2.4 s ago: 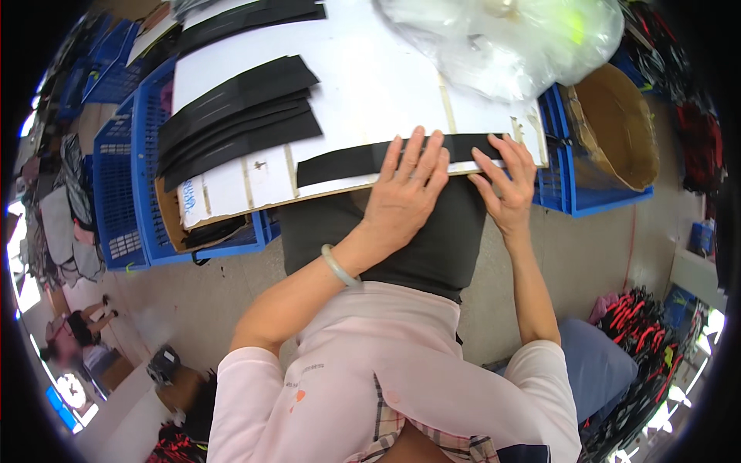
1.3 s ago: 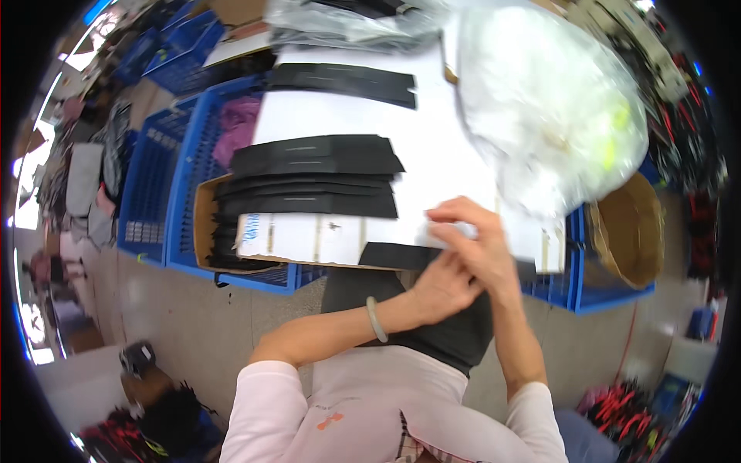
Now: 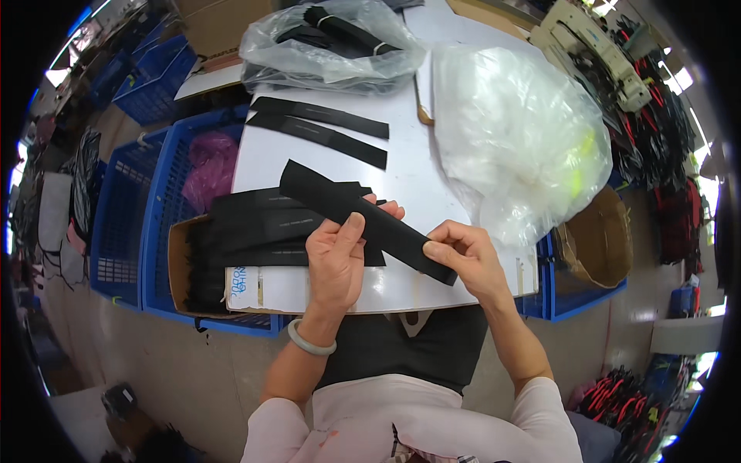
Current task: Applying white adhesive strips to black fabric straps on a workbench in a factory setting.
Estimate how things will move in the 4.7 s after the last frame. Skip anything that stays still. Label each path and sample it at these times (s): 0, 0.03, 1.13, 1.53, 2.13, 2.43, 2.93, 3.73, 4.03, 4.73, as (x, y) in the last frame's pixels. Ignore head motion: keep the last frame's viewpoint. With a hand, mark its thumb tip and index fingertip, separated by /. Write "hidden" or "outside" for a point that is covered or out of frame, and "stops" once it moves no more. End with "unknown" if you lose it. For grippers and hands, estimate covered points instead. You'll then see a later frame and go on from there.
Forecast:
black fabric strap: (368, 220) (376, 224) (432, 225) (432, 231) (434, 233) (429, 245) (406, 274) (438, 257) (418, 261) (407, 256)
small white strip: hidden hidden hidden hidden hidden hidden hidden (492, 243) (456, 253) (447, 258)
left hand: (359, 216)/(375, 197) (367, 219)/(383, 203) (416, 194)/(433, 189) (425, 198)/(444, 200) (405, 185)/(428, 194) (428, 204)/(431, 232) (406, 231)/(407, 255) (476, 270)/(471, 239) (453, 264)/(453, 248) (429, 241)/(434, 249)
right hand: (427, 248)/(427, 249) (428, 255)/(430, 256) (458, 264)/(460, 257) (448, 267)/(452, 262) (439, 271)/(465, 249) (443, 275)/(450, 265) (505, 208)/(506, 198) (489, 255)/(497, 240) (465, 278)/(468, 262) (453, 284)/(464, 275)

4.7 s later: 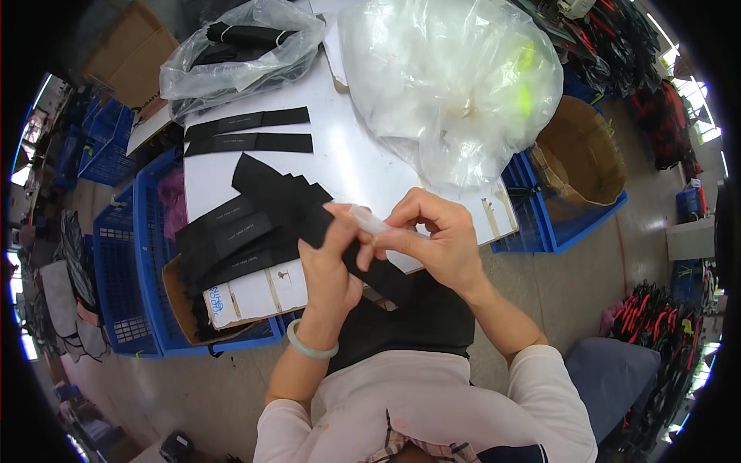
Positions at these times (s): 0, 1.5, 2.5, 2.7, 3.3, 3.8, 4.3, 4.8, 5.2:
black fabric strap: (324, 231) (309, 222) (357, 234) (423, 227) (415, 240) (413, 243) stops
left hand: (341, 209)/(353, 214) (270, 181)/(295, 186) (356, 219)/(388, 191) (410, 279)/(413, 264) (416, 278)/(425, 242) (419, 278)/(430, 241) (421, 276)/(433, 238) (420, 270)/(431, 239) (423, 267)/(432, 239)
right hand: (381, 246)/(394, 232) (355, 274)/(351, 244) (427, 245)/(429, 233) (449, 236)/(449, 223) (452, 259)/(450, 240) stops

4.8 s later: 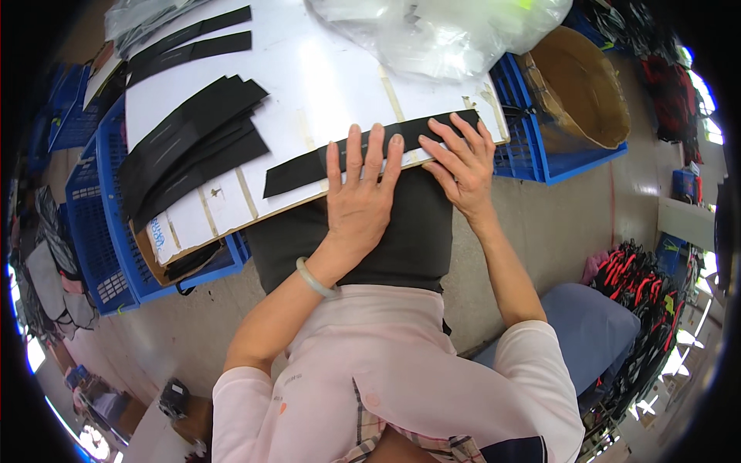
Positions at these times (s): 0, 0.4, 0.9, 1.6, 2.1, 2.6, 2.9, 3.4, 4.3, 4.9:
black fabric strap: (370, 146) (369, 146) (370, 149) (360, 152) (359, 153) (361, 150) (370, 149) (364, 167) (185, 135) (169, 132)
black fabric strap: (184, 52) (184, 52) (184, 52) (184, 52) (184, 52) (184, 52) (184, 52) (184, 52) (183, 56) (193, 121)
left hand: (384, 180)/(397, 141) (387, 176)/(397, 140) (393, 178)/(396, 143) (407, 177)/(412, 138) (405, 178)/(407, 138) (389, 181)/(395, 143) (388, 178)/(400, 142) (378, 181)/(389, 153) (204, 164)/(192, 139) (185, 106)/(205, 90)

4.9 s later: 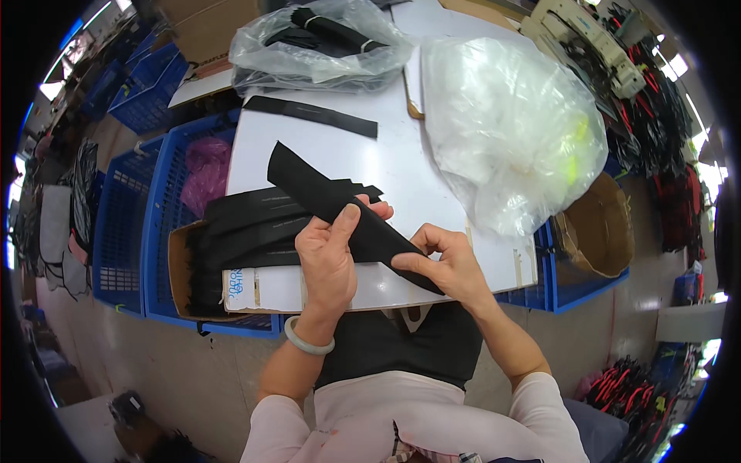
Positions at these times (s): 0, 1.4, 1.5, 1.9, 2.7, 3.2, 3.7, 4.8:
black fabric strap: (357, 225) (410, 250) (418, 252) (428, 269) (424, 265) (432, 269) (432, 256) (402, 256)
small white strip: hidden hidden hidden hidden hidden (505, 266) (454, 256) (452, 306)
left hand: (351, 208)/(366, 201) (401, 195)/(404, 227) (413, 207)/(415, 233) (435, 237)/(429, 259) (443, 247)/(435, 266) (450, 252)/(451, 254) (465, 279)/(466, 247) (381, 200)/(399, 231)
right hand: (400, 255)/(407, 257) (491, 208)/(489, 200) (493, 187)/(496, 177) (468, 179)/(470, 175) (463, 180)/(469, 175) (497, 250)/(505, 248) (478, 286)/(482, 284) (446, 313)/(454, 305)

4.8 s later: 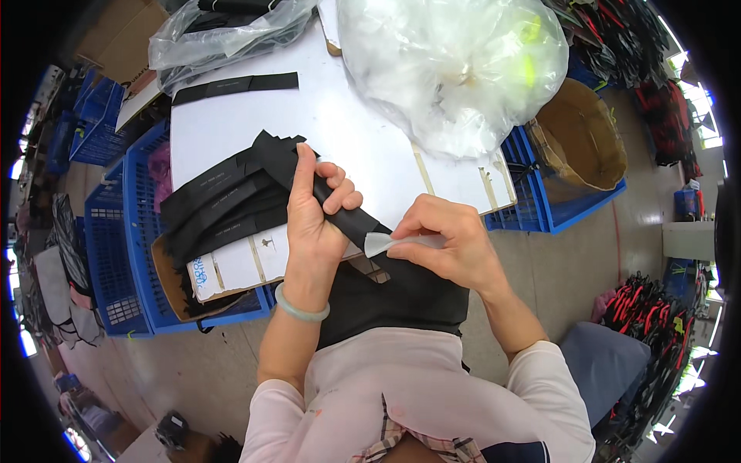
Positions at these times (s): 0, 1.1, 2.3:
black fabric strap: (330, 199) (321, 200) (306, 194)
small white strip: (401, 243) (376, 224) hidden
left hand: (295, 146)/(322, 173) (269, 154)/(302, 172) (250, 148)/(278, 169)
right hand: (397, 253)/(403, 242) (380, 240)/(384, 228) (344, 249)/(339, 214)

